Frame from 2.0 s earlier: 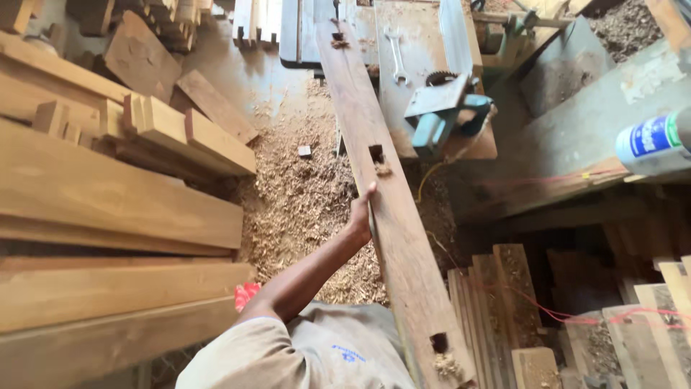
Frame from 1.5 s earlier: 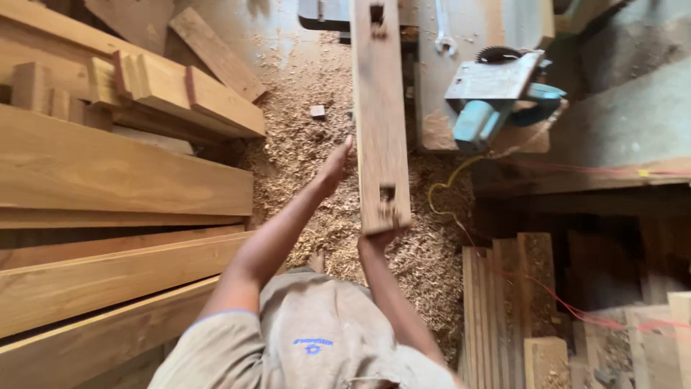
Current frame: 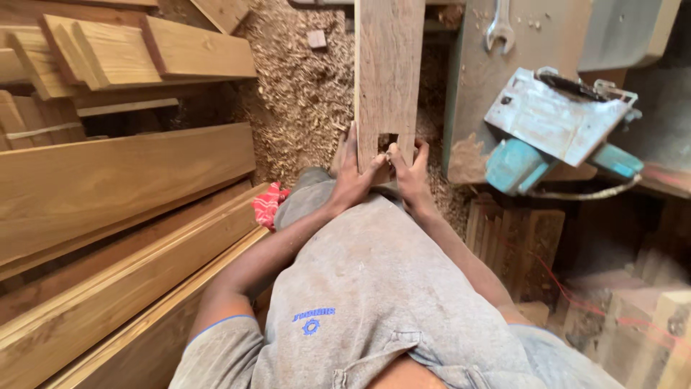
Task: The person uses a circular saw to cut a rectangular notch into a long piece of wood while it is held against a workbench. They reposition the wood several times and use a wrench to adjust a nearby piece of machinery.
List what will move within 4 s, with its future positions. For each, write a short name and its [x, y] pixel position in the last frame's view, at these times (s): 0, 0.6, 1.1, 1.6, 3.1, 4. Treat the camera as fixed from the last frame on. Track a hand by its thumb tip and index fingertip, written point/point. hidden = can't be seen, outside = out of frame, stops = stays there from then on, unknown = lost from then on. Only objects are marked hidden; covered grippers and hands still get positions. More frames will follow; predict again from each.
long wooden plank with mortise holes: [388, 76] [381, 60] [377, 51] [388, 56] [379, 87] [388, 90]
steel open-ended wrench: [502, 16] [502, 16] outside [485, 36] [392, 164] [427, 182]
left hand: [385, 157]/[352, 122] [372, 138]/[343, 99] [345, 99]/[333, 90] [322, 123]/[328, 113] [341, 137]/[363, 134] [344, 130]/[361, 126]
right hand: [392, 145]/[410, 136] [377, 130]/[404, 122] [470, 17]/outside [467, 77]/[470, 63] [389, 200]/[388, 199] [395, 208]/[389, 207]

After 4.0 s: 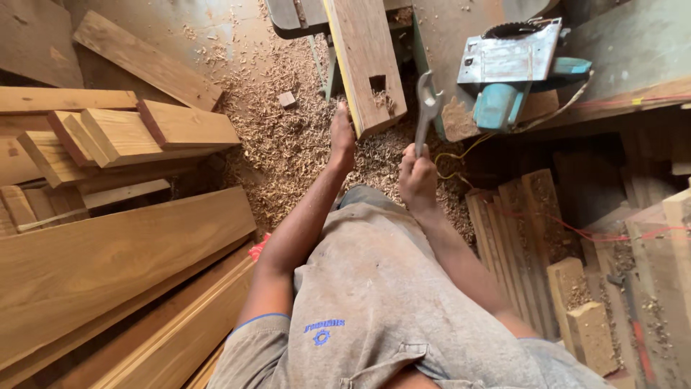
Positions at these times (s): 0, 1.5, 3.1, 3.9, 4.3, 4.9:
long wooden plank with mortise holes: [365, 56] [374, 54] [344, 26] [344, 26] [344, 26] [359, 66]
steel open-ended wrench: [424, 119] [419, 114] outside stops
teal handheld circular saw: [513, 70] [513, 70] [513, 70] [511, 71] [481, 67] [457, 145]
left hand: [338, 103]/[349, 104] [333, 96]/[354, 94] [294, 138]/[309, 139] [294, 165]/[298, 163] [315, 127]/[317, 121] [354, 111]/[342, 95]

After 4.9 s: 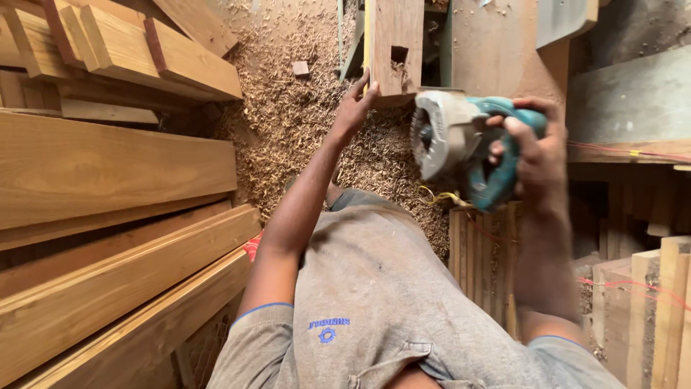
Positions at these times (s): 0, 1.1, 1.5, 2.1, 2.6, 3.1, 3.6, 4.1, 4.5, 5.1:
long wooden plank with mortise holes: [395, 38] [404, 32] [405, 26] [408, 24] [406, 20] stops
teal handheld circular saw: [473, 146] [448, 126] [441, 122] [446, 109] [444, 106] [446, 99] [445, 97] [448, 91] [449, 88] [448, 86]
left hand: [375, 87]/[366, 69] [393, 72]/[382, 56] [395, 68]/[386, 52] [400, 64]/[390, 48] stops
right hand: [508, 124]/[522, 99] [470, 124]/[480, 104] [464, 127]/[475, 108] [467, 115]/[477, 97] [467, 112]/[477, 93] [469, 106]/[478, 86] [469, 100]/[476, 80] [471, 91]/[480, 71] [473, 87]/[481, 68] [474, 84]/[482, 65]

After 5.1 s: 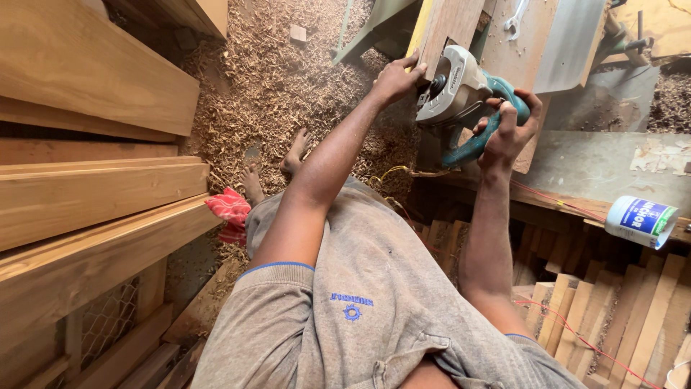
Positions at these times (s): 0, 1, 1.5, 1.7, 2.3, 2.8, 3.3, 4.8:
long wooden plank with mortise holes: [450, 24] [450, 20] [445, 20] [444, 20] [441, 26] [437, 30] [430, 38] [425, 46]
teal handheld circular saw: [469, 102] [473, 92] [474, 86] [474, 84] [476, 84] [482, 82] [499, 64] [494, 91]
left hand: [425, 67]/[416, 51] [424, 68]/[415, 52] [423, 68]/[415, 52] [423, 68]/[414, 54] [418, 62]/[413, 56] [409, 60]/[415, 73] [402, 66]/[402, 71] [410, 76]/[394, 60]
right hand: [508, 104]/[518, 90] [512, 92]/[521, 78] [514, 84]/[523, 69] [515, 84]/[526, 68] [515, 81]/[526, 65] [524, 72]/[537, 54] [566, 21]/[566, 12] [550, 59]/[555, 47]

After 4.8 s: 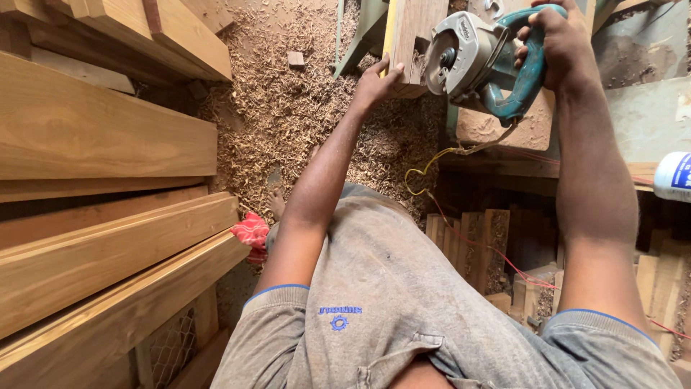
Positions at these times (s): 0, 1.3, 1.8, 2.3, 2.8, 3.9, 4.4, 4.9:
long wooden plank with mortise holes: [411, 35] [410, 32] [410, 31] [409, 36] [414, 35] [418, 31] [414, 23] [417, 3]
teal handheld circular saw: [486, 63] [485, 68] [484, 69] [483, 76] [478, 82] [475, 89] [488, 56] [538, 70]
left hand: [402, 68]/[385, 56] [396, 68]/[381, 55] [398, 69]/[383, 56] [397, 69]/[382, 57] [400, 69]/[385, 57] [403, 69]/[388, 60] [396, 69]/[382, 59] [392, 61]/[374, 45]
right hand: [536, 17]/[539, 4] [531, 29]/[535, 15] [527, 35]/[534, 18] [524, 44]/[531, 27] [516, 62]/[525, 44] [511, 74]/[521, 58] [543, 7]/outside [598, 31]/[593, 25]

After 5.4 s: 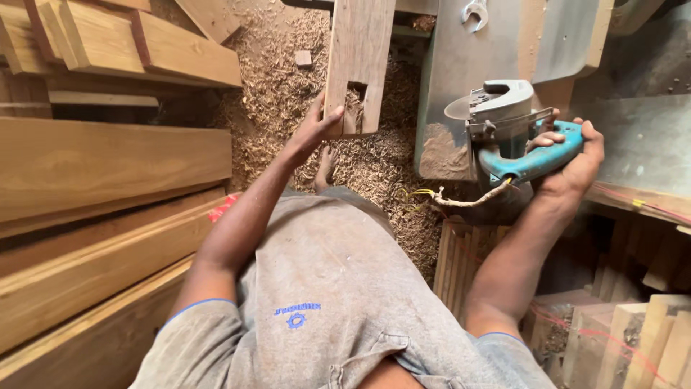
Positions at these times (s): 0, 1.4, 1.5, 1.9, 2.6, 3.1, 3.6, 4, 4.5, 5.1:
long wooden plank with mortise holes: [360, 59] [347, 43] [346, 41] [321, 52] [356, 46] [338, 43] [348, 64] [348, 79] [344, 71] [347, 65]
teal handheld circular saw: [513, 138] [502, 132] [502, 129] [505, 130] [495, 126] [495, 136] [484, 141] [419, 155] [388, 133] [384, 125]
left hand: [341, 110]/[324, 88] [376, 105]/[315, 58] [366, 99]/[312, 56] [301, 91]/[294, 70] [350, 102]/[319, 67] [319, 100]/[305, 67] [317, 104]/[316, 81] [325, 118]/[323, 94] [329, 121]/[327, 97] [335, 116]/[332, 94]
right hand: [589, 124]/[580, 120] [579, 121]/[574, 115] [579, 121]/[575, 115] [577, 121]/[574, 121] [568, 108]/[554, 105] [568, 125]/[568, 121] [547, 108]/[549, 105] [478, 113]/[472, 89] [432, 65]/[420, 64] [430, 68]/[419, 62]

